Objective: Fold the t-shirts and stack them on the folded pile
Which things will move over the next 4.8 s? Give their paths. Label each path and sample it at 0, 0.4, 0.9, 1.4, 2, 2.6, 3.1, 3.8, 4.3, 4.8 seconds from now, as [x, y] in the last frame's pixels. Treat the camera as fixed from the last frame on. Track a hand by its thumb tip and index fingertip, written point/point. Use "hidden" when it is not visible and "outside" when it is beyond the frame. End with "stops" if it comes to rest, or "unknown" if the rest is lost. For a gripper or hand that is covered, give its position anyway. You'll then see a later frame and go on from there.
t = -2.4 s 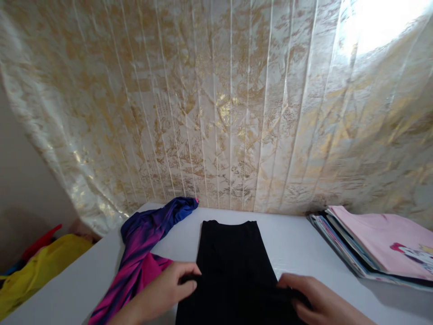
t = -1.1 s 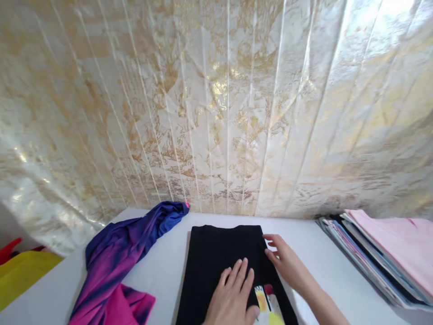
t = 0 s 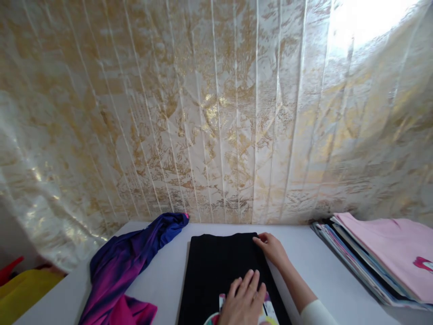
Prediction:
left hand: [264, 315]/[265, 285] outside/[270, 289] outside/[268, 285] [259, 281]/[260, 260] [253, 229]/[252, 232] [253, 234]/[252, 233] [252, 234]/[254, 232] [253, 235]/[253, 234] [251, 232]/[254, 228] [225, 311]/[224, 279]
right hand: [256, 237]/[257, 239] [253, 230]/[253, 233] [250, 229]/[251, 229] [264, 248]/[261, 241] [274, 286]/[266, 269] [274, 286]/[267, 269] [275, 286]/[268, 276] [275, 291]/[264, 279] [260, 297]/[252, 271] [252, 284]/[243, 266]

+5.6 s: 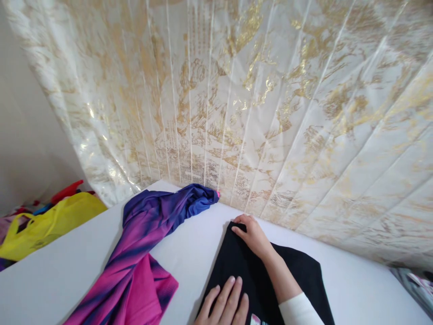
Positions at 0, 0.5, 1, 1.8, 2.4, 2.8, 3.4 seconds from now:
black t-shirt with colorful print: [267, 289] [266, 290] [265, 292] [267, 294] [267, 294] [268, 299] [266, 299]
left hand: [237, 311]/[244, 295] [238, 311]/[245, 292] [236, 313]/[242, 291] [238, 318]/[243, 291] [234, 317]/[243, 292] [233, 310]/[236, 271] [237, 266]/[232, 240]
right hand: [235, 226]/[235, 223] [248, 213]/[249, 220] [236, 218]/[236, 221] [238, 222]/[231, 221] [239, 221]/[232, 220] [239, 224]/[231, 215] [271, 268]/[275, 248]

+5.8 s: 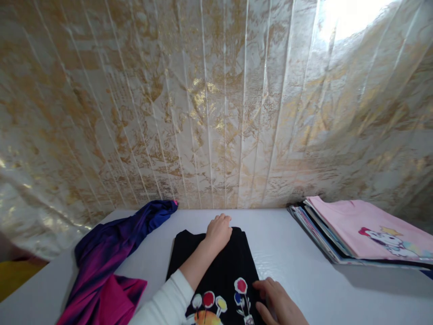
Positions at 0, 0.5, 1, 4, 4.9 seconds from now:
left hand: [229, 230]/[231, 224] [244, 231]/[239, 233] [242, 228]/[239, 227] [245, 251]/[252, 240] outside/[214, 285]

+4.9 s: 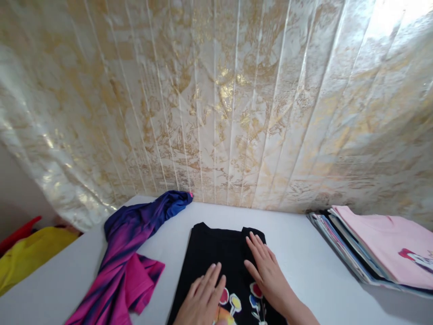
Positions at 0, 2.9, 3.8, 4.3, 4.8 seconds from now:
right hand: [246, 260]/[245, 239] [265, 244]/[261, 241] [215, 241]/[212, 240] [214, 243]/[209, 241] [211, 236]/[208, 238]

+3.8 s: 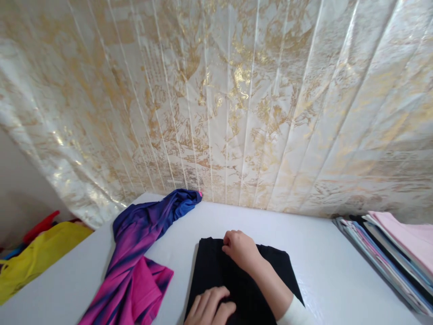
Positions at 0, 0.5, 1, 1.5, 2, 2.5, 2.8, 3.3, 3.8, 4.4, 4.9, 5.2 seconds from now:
black t-shirt with colorful print: [244, 289] [241, 287] [244, 289] [244, 287] [243, 289] [245, 293] [247, 315] outside outside outside outside outside
right hand: [227, 246]/[224, 245] [226, 249]/[221, 247] [223, 241]/[219, 242] [219, 246]/[214, 238] [221, 246]/[215, 240] [222, 244]/[214, 244] [221, 254]/[207, 248] [189, 294]/[195, 261] outside/[217, 292] outside outside/[282, 291] outside/[284, 287]

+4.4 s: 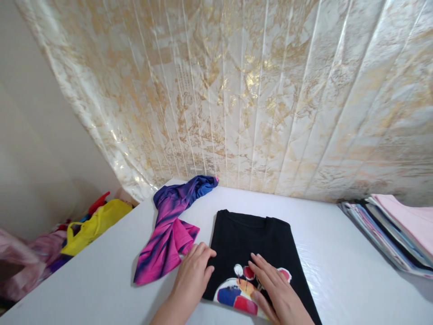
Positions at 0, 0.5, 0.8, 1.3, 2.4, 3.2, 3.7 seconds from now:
black t-shirt with colorful print: [256, 265] [255, 266] [254, 265] [251, 263] [251, 241] [247, 237] [250, 240]
left hand: [205, 266]/[215, 260] [254, 282]/[248, 249] [247, 272]/[244, 245] [246, 271]/[248, 247] [237, 215]/[237, 218] [292, 253]/[288, 231] [292, 252]/[289, 230]
right hand: [253, 291]/[247, 265] [288, 266]/[281, 246] [287, 264]/[282, 243] [258, 279]/[262, 251] [271, 241]/[263, 226] [288, 219]/[289, 228] [287, 217]/[284, 220]

